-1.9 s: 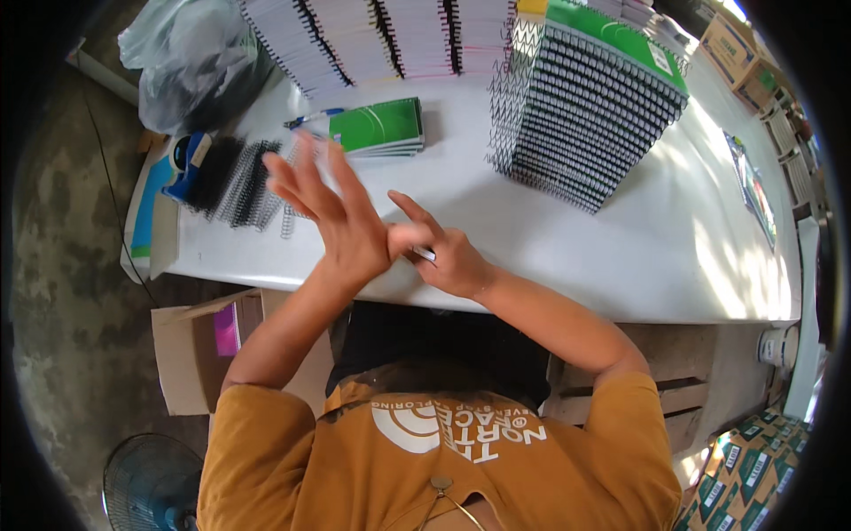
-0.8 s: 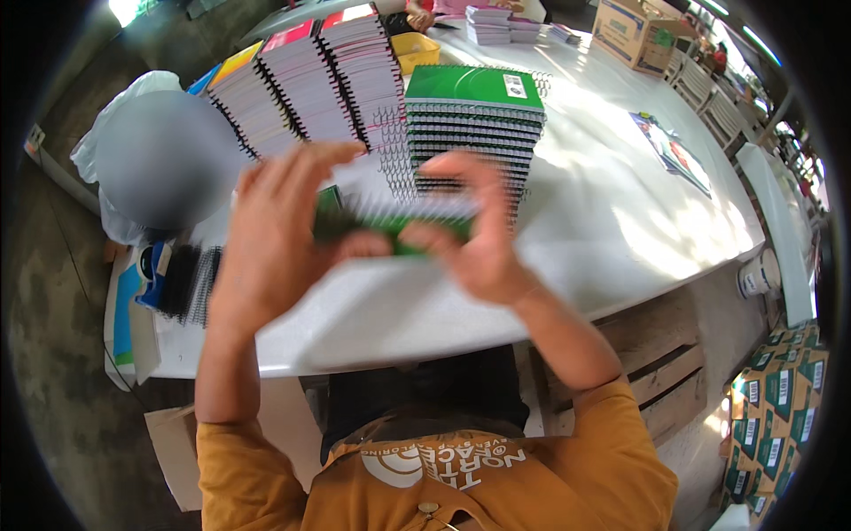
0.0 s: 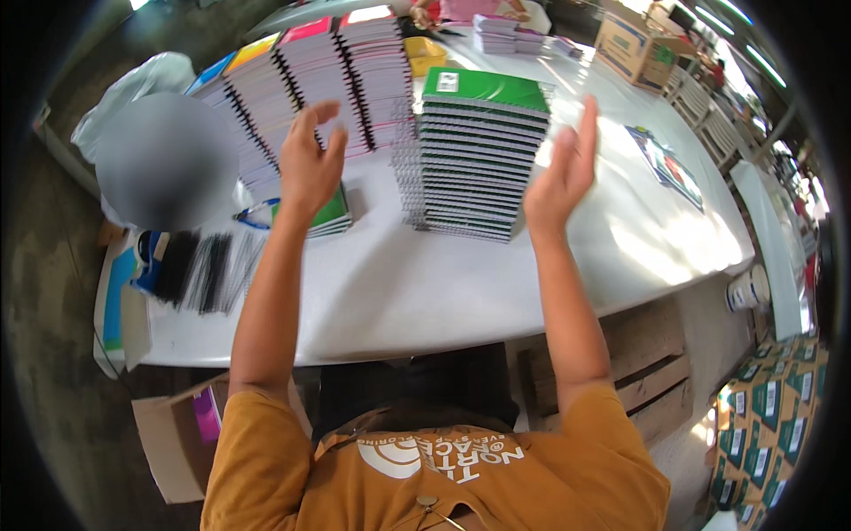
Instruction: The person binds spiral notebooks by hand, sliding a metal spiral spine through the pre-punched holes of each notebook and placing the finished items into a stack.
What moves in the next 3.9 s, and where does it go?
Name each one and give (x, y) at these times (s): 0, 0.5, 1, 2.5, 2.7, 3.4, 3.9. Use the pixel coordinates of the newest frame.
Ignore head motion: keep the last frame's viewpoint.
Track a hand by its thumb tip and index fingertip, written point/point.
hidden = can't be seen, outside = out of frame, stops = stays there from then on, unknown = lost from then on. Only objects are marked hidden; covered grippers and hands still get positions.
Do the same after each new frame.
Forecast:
green notebook: (323, 210) (344, 263) (338, 273) (340, 278) (334, 287) (334, 303) (348, 304)
metal spiral coil: hidden hidden (211, 274) (276, 283) (278, 282) (289, 294) (303, 293)
left hand: (341, 136)/(339, 118) (294, 274)/(289, 253) (229, 252)/(223, 244) (295, 284)/(291, 272) (335, 316)/(283, 268) (373, 355)/(314, 298) (370, 318)/(288, 262)
right hand: (556, 129)/(580, 102) (360, 247)/(347, 245) (359, 272)/(350, 254) (354, 278)/(343, 264) (353, 291)/(340, 275) (352, 313)/(334, 295) (351, 314)/(335, 291)

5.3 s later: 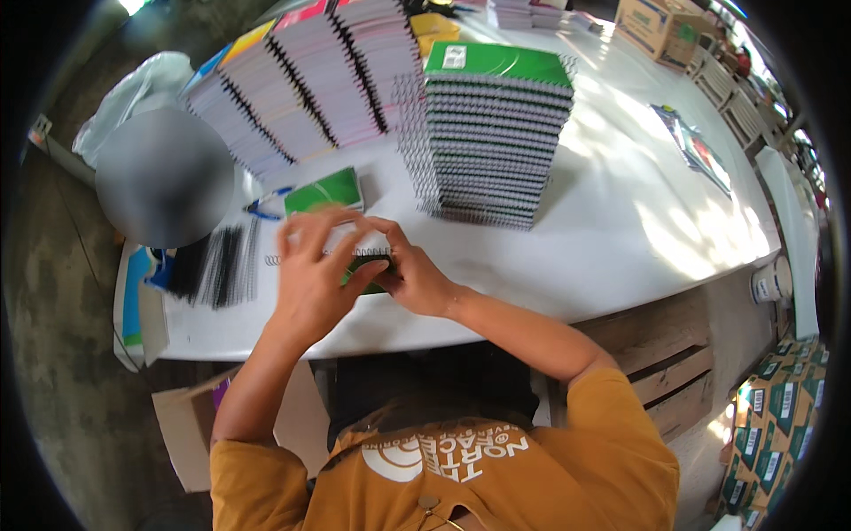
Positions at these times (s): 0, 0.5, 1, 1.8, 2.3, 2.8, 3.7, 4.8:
green notebook: (362, 271) (525, 55) (499, 58) stops
green notebook: (323, 192) (323, 192) (323, 192) (359, 259) (359, 255) (358, 260) (358, 299) (346, 290)
metal spiral coil: (332, 256) (529, 39) hidden hidden hidden hidden hidden hidden
metal spiral coil: hidden hidden hidden (234, 256) (291, 268) (283, 260) (293, 289) (321, 287)
left hand: (369, 261)/(350, 225) (504, 60)/(505, 42) (352, 71)/(343, 61) (253, 238)/(245, 240) (299, 255)/(304, 272) (309, 263)/(302, 246) (378, 343)/(317, 286) (382, 287)/(384, 265)
right hand: (373, 270)/(371, 218) (608, 62)/(604, 57) (600, 92)/(599, 70) (373, 256)/(357, 240) (374, 254)/(361, 240) (372, 263)/(358, 248) (366, 305)/(345, 288) (369, 293)/(362, 245)

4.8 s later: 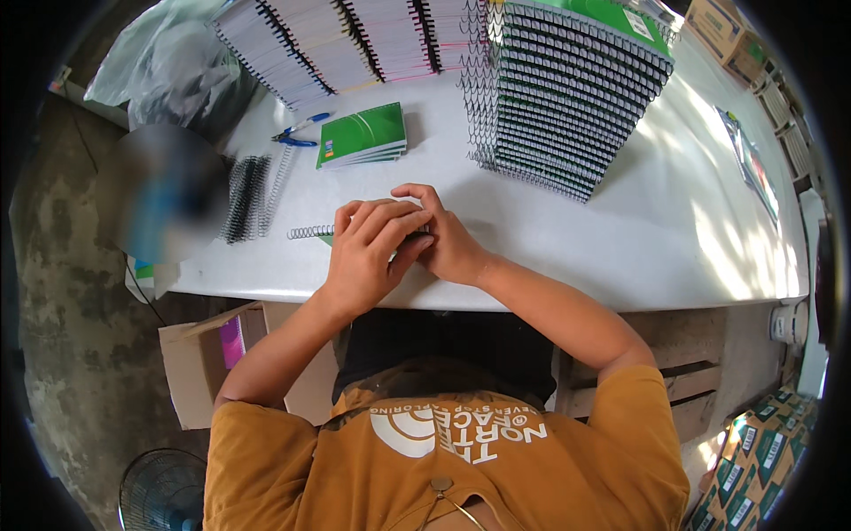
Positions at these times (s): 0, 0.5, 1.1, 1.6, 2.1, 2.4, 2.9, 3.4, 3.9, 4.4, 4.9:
green notebook: (376, 238) (385, 238) (604, 20) (569, 6) (598, 10) stops
green notebook: (362, 133) (362, 133) (362, 133) (362, 133) (382, 176) (391, 183) (389, 201) (389, 201) (387, 204) (384, 218) (378, 234)
green notebook: hidden hidden hidden hidden (373, 150) (382, 165) stops
metal spiral coil: (348, 231) (348, 235) (589, 35) (562, 21) hidden hidden hidden hidden hidden hidden hidden
metal spiral coil: hidden hidden hidden hidden hidden (265, 190) (307, 214) (298, 209) (292, 229) (297, 214) (313, 224)
left hand: (417, 238)/(423, 215) (403, 235)/(403, 207) outside outside (376, 213)/(394, 189) (281, 167)/(276, 158) (323, 197)/(326, 214) (306, 187)/(317, 219) (313, 181)/(318, 213) (332, 212)/(331, 188) (326, 224)/(314, 199)
right hand: (401, 243)/(400, 189) (396, 244)/(395, 187) (691, 60)/(684, 37) (646, 20)/(664, 24) (458, 167)/(431, 187) (414, 177)/(407, 163) (412, 201)/(399, 182) (412, 203)/(398, 181) (411, 208)/(395, 189) (404, 222)/(388, 201) (390, 239)/(373, 219)

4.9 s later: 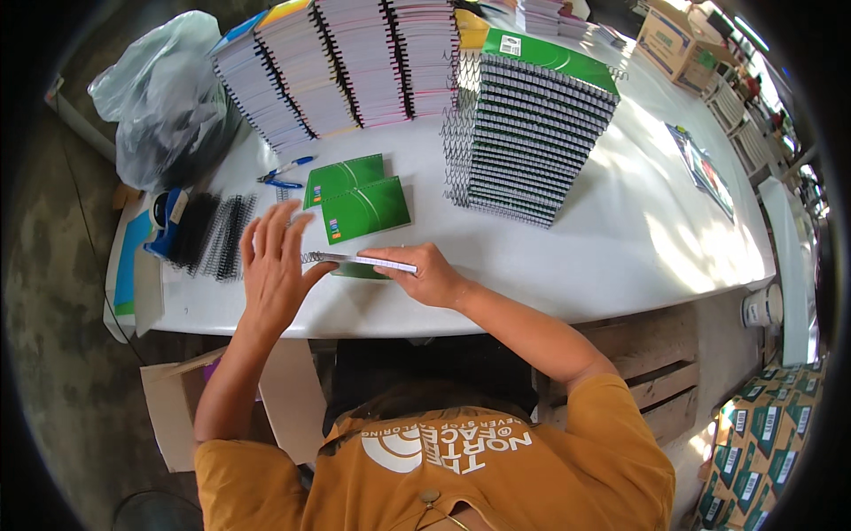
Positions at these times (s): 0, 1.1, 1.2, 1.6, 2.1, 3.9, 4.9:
green notebook: (368, 267) (365, 310) (370, 295) (382, 303) (375, 282) outside (555, 55)
metal spiral coil: (308, 258) (311, 289) (330, 273) (319, 282) (333, 260) outside hidden
left hand: (320, 258)/(311, 234) (384, 334)/(317, 264) (394, 351)/(351, 280) (407, 342)/(351, 260) (413, 344)/(364, 259) (585, 26)/outside (344, 216)/(324, 184)
right hand: (379, 271)/(363, 253) (384, 307)/(363, 289) (386, 305)/(366, 283) (375, 303)/(365, 257) (376, 304)/(370, 253) (652, 60)/(649, 62) (407, 218)/(426, 190)

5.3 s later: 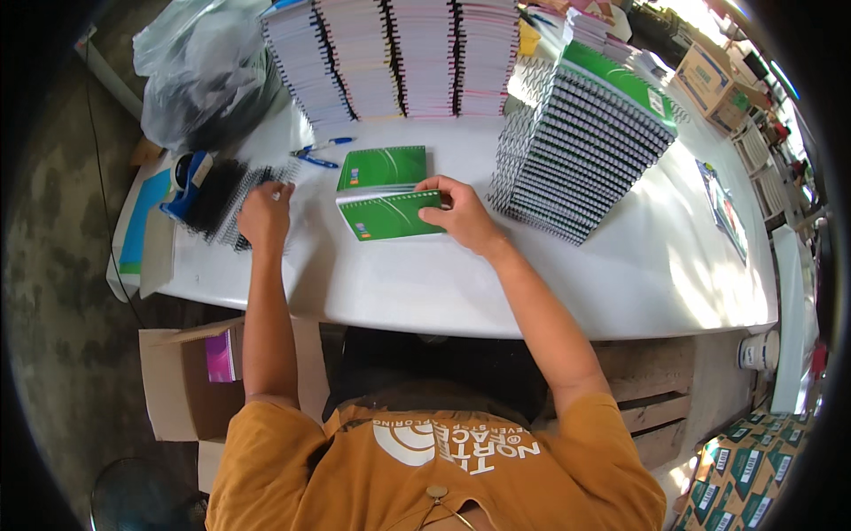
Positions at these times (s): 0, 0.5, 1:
green notebook: (392, 215) (400, 228) (401, 230)
metal spiral coil: (275, 199) (328, 248) (328, 235)
left hand: (292, 186)/(279, 187) (349, 241)/(345, 227) (340, 219)/(338, 239)
right hand: (415, 210)/(416, 192) (411, 240)/(401, 218) (419, 240)/(405, 220)

